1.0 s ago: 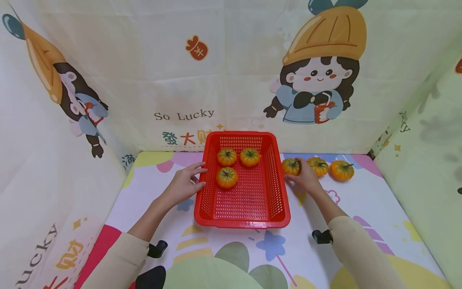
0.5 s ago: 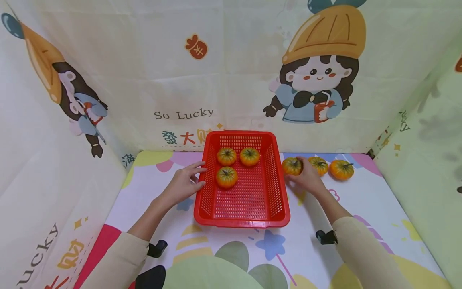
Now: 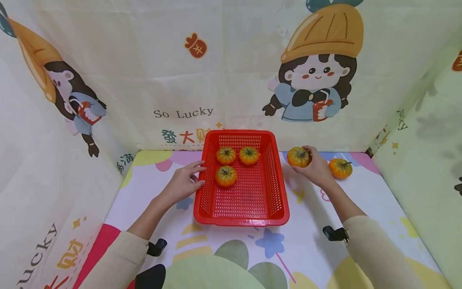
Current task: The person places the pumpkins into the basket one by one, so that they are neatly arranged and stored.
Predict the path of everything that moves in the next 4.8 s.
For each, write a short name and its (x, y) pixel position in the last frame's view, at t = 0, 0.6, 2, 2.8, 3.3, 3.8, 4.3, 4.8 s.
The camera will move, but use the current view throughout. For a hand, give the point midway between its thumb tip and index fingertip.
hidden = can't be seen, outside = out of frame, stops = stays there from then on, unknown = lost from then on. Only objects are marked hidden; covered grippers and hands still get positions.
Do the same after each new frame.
small orange pumpkin: (299, 157) (295, 153) (253, 165) (249, 173) stops
right hand: (300, 157) (295, 153) (253, 166) (248, 174) (247, 177) (246, 177) (246, 176) (250, 171)

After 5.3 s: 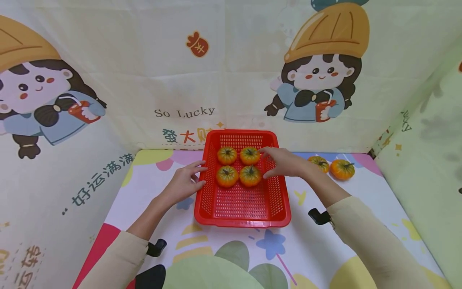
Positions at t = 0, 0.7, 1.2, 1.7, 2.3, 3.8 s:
right hand: (261, 165) (292, 155) (314, 157) (317, 158) (315, 163) (313, 163)

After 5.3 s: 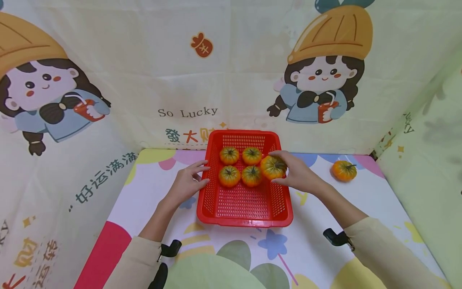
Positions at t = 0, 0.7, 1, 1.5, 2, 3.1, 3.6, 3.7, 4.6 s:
small orange pumpkin: (273, 168) (245, 180) (239, 188) (232, 199) (228, 203) stops
right hand: (271, 169) (242, 184) (235, 191) (228, 202) (225, 205) (224, 206) (229, 202) (233, 199) (277, 176)

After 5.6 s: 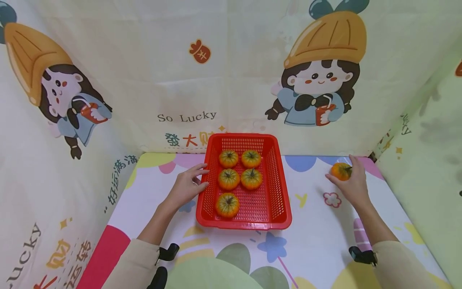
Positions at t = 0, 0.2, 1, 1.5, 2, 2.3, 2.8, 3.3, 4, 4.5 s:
small orange pumpkin: (341, 172) (343, 172) (343, 171) (343, 172) (343, 172) (342, 173) (336, 175) (324, 174) (302, 173) (289, 174)
right hand: (341, 165) (349, 167) (348, 171) (348, 171) (348, 172) (347, 173) (338, 176) (325, 175) (303, 174) (289, 175)

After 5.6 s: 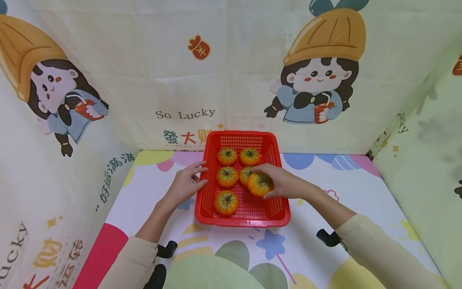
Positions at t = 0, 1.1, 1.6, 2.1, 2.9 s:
small orange pumpkin: (260, 184) (250, 201) stops
right hand: (257, 187) (247, 206) (247, 207) (248, 207) (271, 166)

